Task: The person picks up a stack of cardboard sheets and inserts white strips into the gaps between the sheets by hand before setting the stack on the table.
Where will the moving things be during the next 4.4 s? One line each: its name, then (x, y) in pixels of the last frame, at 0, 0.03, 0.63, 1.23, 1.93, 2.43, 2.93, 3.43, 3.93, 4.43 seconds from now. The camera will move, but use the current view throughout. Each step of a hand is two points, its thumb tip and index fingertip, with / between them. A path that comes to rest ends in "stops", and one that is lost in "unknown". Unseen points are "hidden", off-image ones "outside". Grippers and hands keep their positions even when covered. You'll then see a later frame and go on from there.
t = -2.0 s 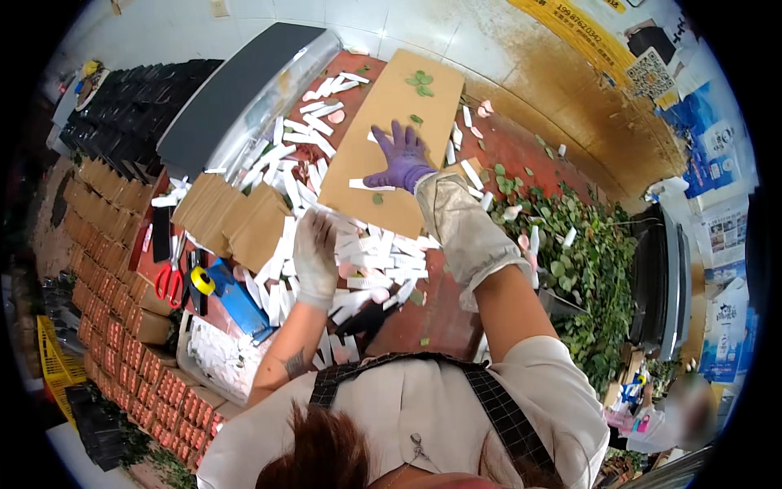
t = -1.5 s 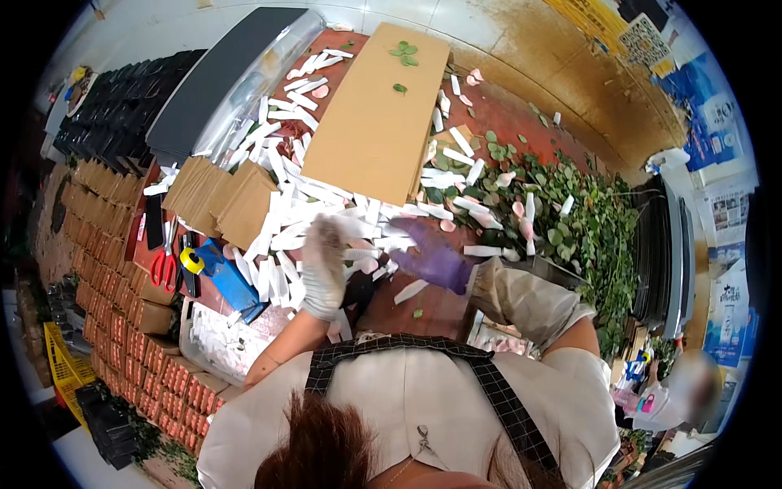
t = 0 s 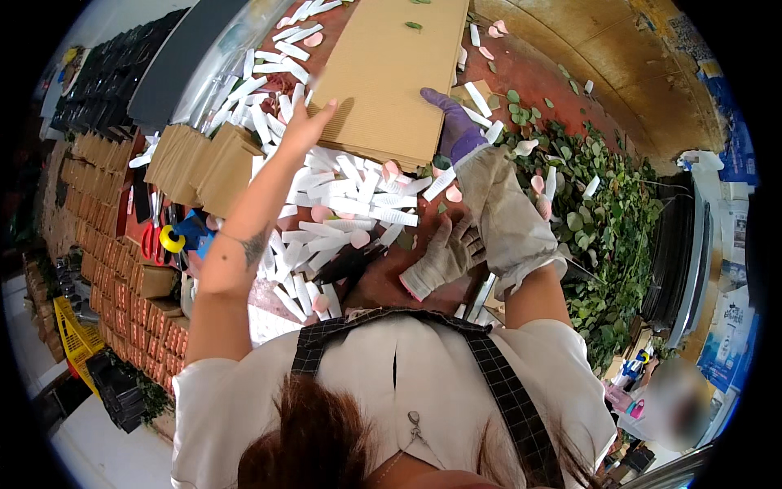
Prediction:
stack of brown cardboard sheets: (389, 76) (388, 77) (413, 95) (367, 151) (455, 224) (409, 206) (366, 224) (394, 159) (399, 163) (400, 156)
black stapler: (345, 260) (345, 260) (310, 201) (302, 203) (293, 205) stops
white strip: hidden hidden hidden hidden hidden hidden (297, 292) (309, 261) (275, 287) (224, 292)
left hand: (337, 104)/(313, 99) (335, 110)/(300, 97) (324, 215)/(290, 182) (342, 239)/(259, 198) (354, 301)/(325, 273) (338, 306)/(309, 272) (333, 298)/(280, 286) (317, 267)/(300, 253) (285, 286)/(272, 285) (234, 306)/(219, 307)
right hand: (427, 89)/(413, 93) (427, 90)/(414, 93) (499, 126)/(471, 109) (385, 251)/(377, 234) (498, 350)/(514, 342) (439, 285)/(396, 225) (450, 231)/(381, 187) (503, 183)/(448, 95) (496, 178)/(449, 105) (496, 186)/(444, 95)

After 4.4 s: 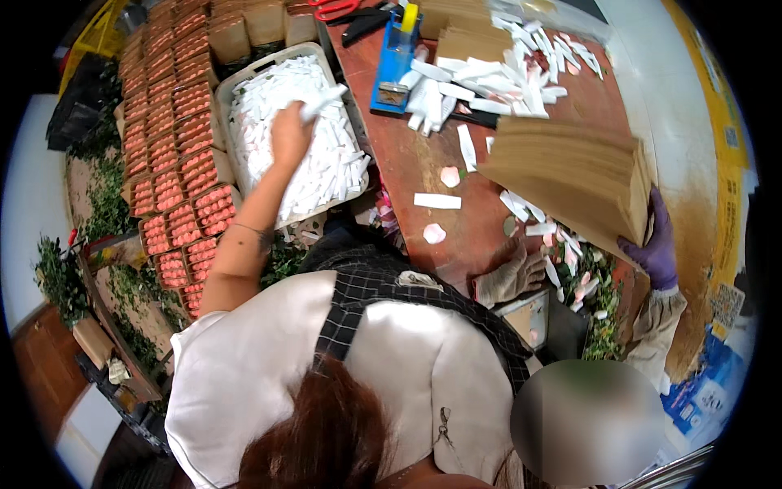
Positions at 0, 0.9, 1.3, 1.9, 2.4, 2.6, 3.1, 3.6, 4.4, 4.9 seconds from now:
stack of brown cardboard sheets: (572, 174) (482, 173) (468, 167) (441, 170) (453, 162) (446, 162) (432, 166) (446, 152) (442, 162) (439, 161)
left hand: (315, 120)/(302, 106) (421, 210)/(387, 123) (431, 195)/(392, 132) (417, 194)/(370, 156) (415, 177)/(371, 140) (418, 184)/(364, 144) (386, 199)/(363, 169) (390, 178)/(408, 190) (418, 162)/(375, 139) (395, 150)/(377, 156)
right hand: (622, 240)/(643, 181) (534, 225)/(547, 164) (514, 227)/(533, 151) (496, 227)/(499, 150) (429, 197)/(394, 110) (435, 187)/(387, 97) (441, 193)/(381, 119) (426, 141)/(384, 81) (419, 136)/(387, 85) (423, 139)/(385, 88)

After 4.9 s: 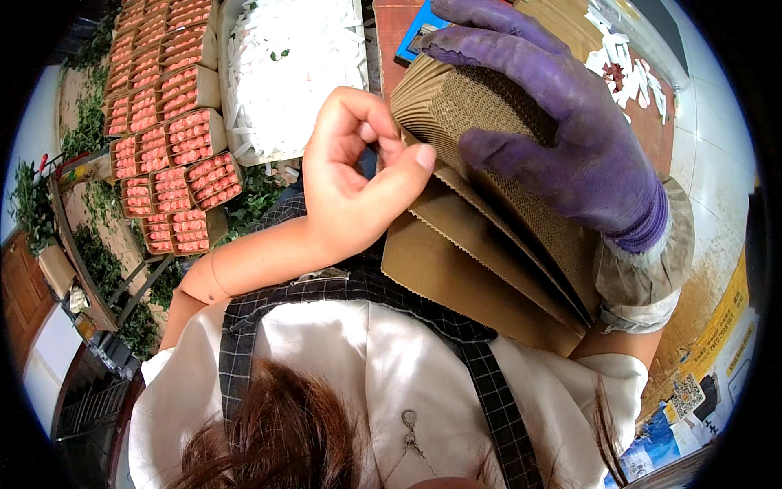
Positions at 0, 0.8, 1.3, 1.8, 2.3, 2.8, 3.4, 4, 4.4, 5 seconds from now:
stack of brown cardboard sheets: (495, 196) (496, 194) (495, 197) (487, 197) (486, 202) (477, 205) (478, 208) (472, 214) (479, 224) (475, 207)
left hand: (425, 142)/(394, 141) (441, 140)/(398, 143) (391, 164)/(370, 161) (352, 292)/(406, 161) (398, 286)/(389, 274) (380, 293)/(354, 171) (353, 299)/(363, 174) (298, 161)/(376, 135) (345, 178)/(406, 128) (445, 174)/(418, 201)

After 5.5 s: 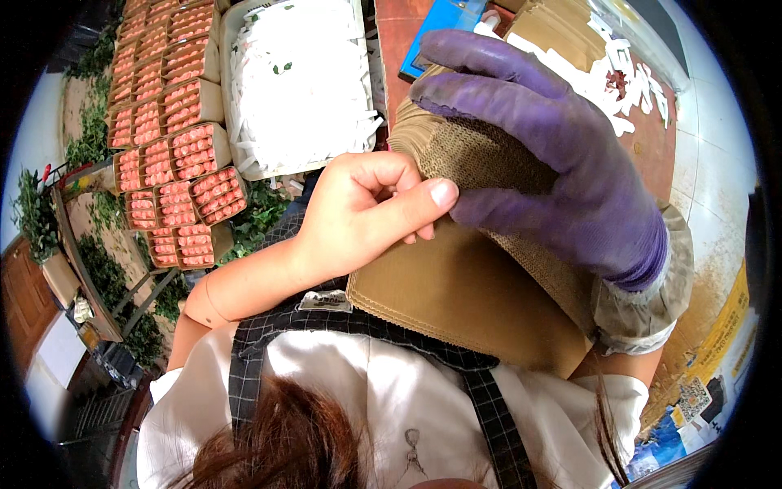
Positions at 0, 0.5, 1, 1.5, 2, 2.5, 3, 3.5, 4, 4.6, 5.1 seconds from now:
right hand: (472, 200)/(441, 93) (469, 217)/(445, 95) (469, 212)/(444, 94) (469, 209)/(447, 98) unknown

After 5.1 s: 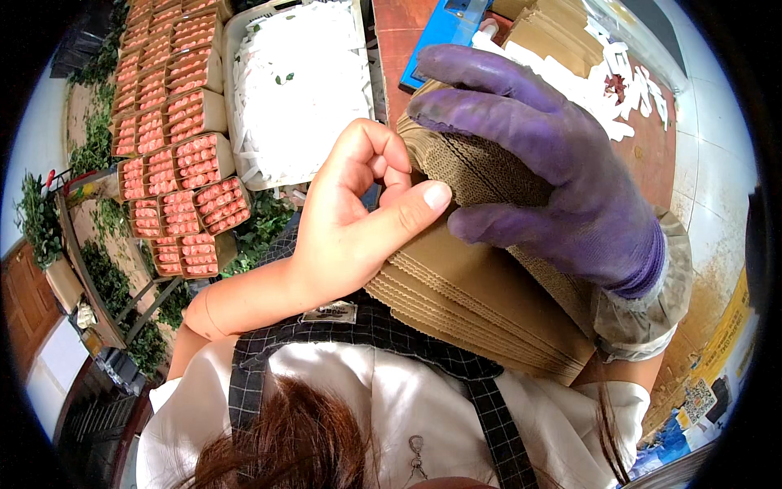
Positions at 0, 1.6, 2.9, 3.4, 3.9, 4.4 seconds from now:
left hand: (439, 195)/(405, 171) (431, 195)/(393, 163) (432, 208)/(407, 166) (452, 193)/(414, 177) (440, 193)/(416, 173) (414, 218)/(408, 175)

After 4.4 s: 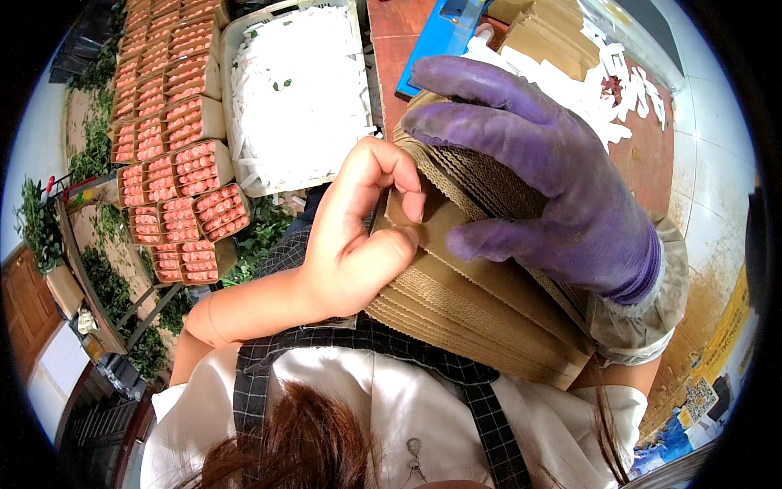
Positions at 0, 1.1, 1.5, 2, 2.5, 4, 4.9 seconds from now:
left hand: (410, 229)/(404, 187) (429, 210)/(404, 188) (429, 203)/(400, 189) (442, 201)/(408, 191) (435, 204)/(405, 190) (396, 165)/(402, 200) (431, 194)/(401, 185)

